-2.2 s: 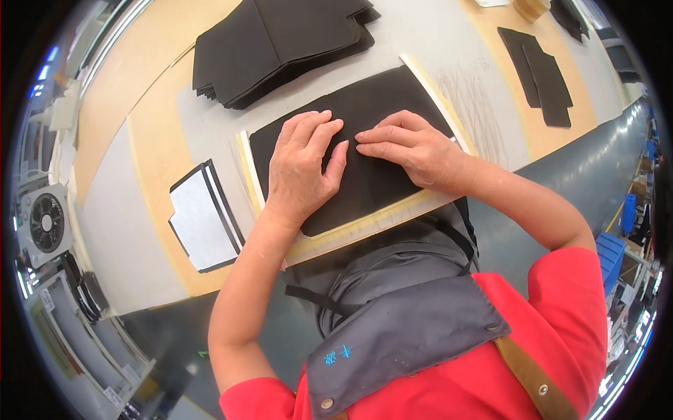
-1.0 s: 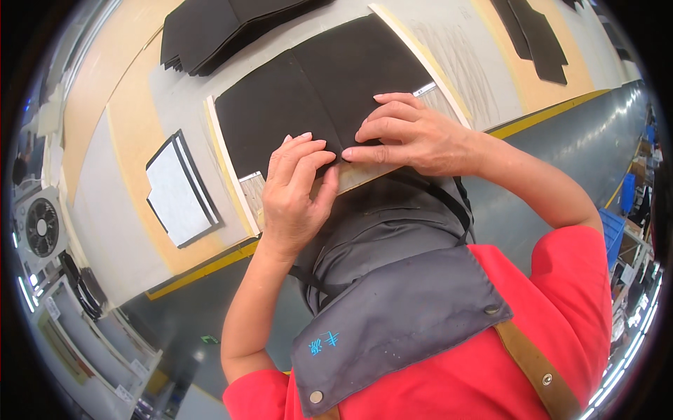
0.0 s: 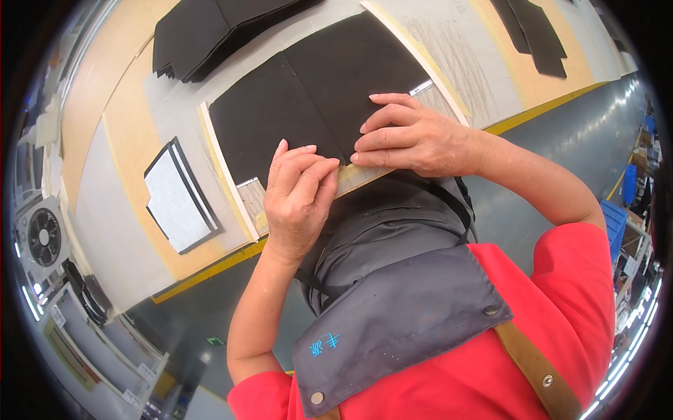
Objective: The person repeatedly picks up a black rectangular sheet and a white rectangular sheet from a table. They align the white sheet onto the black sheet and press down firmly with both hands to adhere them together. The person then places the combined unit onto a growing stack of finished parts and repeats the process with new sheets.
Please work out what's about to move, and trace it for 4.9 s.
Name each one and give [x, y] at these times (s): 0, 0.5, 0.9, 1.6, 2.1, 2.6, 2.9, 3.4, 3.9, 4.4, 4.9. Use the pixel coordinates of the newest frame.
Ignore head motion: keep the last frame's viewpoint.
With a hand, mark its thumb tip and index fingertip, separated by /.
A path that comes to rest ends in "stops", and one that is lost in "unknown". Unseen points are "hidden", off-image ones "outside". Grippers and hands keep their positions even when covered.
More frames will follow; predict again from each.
left hand: [330, 169]/[332, 161] [332, 176]/[337, 164] [333, 190]/[338, 168] [308, 109]/[304, 72] [308, 107]/[304, 73] [313, 98]/[303, 66] [328, 106]/[307, 67] [366, 176]/[334, 123] [360, 183]/[335, 130] [304, 95]/[288, 58] [367, 138]/[338, 79]
right hand: [387, 159]/[357, 162] [387, 159]/[359, 160] [383, 167]/[350, 161] [384, 174]/[356, 167] [384, 175]/[356, 167] [382, 174]/[347, 160] [387, 187]/[356, 167] [347, 154]/[306, 114] [309, 97]/[280, 56] [335, 148]/[302, 114] [366, 36]/[357, 18]

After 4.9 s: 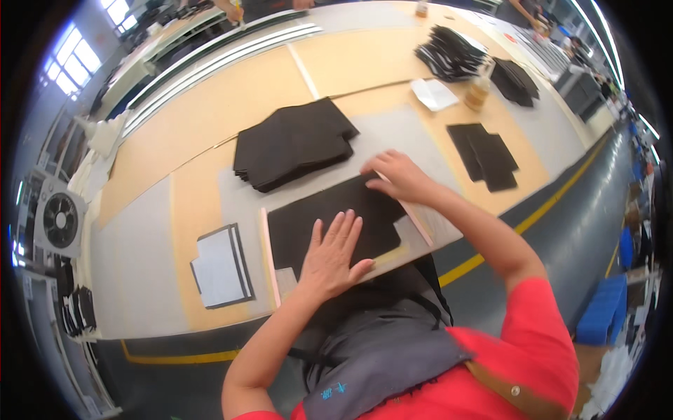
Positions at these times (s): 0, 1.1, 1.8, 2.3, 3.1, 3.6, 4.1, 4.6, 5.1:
black sheet with white backing: [336, 220] [331, 217] [330, 249] [330, 249] [333, 242] [334, 241] [331, 243] [335, 244] [334, 223]
left hand: [366, 255]/[350, 214] [272, 237]/[266, 222] [265, 285]/[277, 282] [272, 296]/[291, 280] [322, 286]/[343, 268] [318, 291]/[351, 278] [330, 290]/[343, 262] [336, 240]/[331, 213] [283, 271]/[276, 253]
right hand: [370, 185]/[365, 171] [384, 183]/[377, 175] [402, 239]/[398, 237] [406, 254]/[387, 246] [409, 252]/[390, 239] [407, 248]/[389, 239] [403, 244]/[385, 235] [403, 250]/[387, 239] [400, 170]/[380, 159]

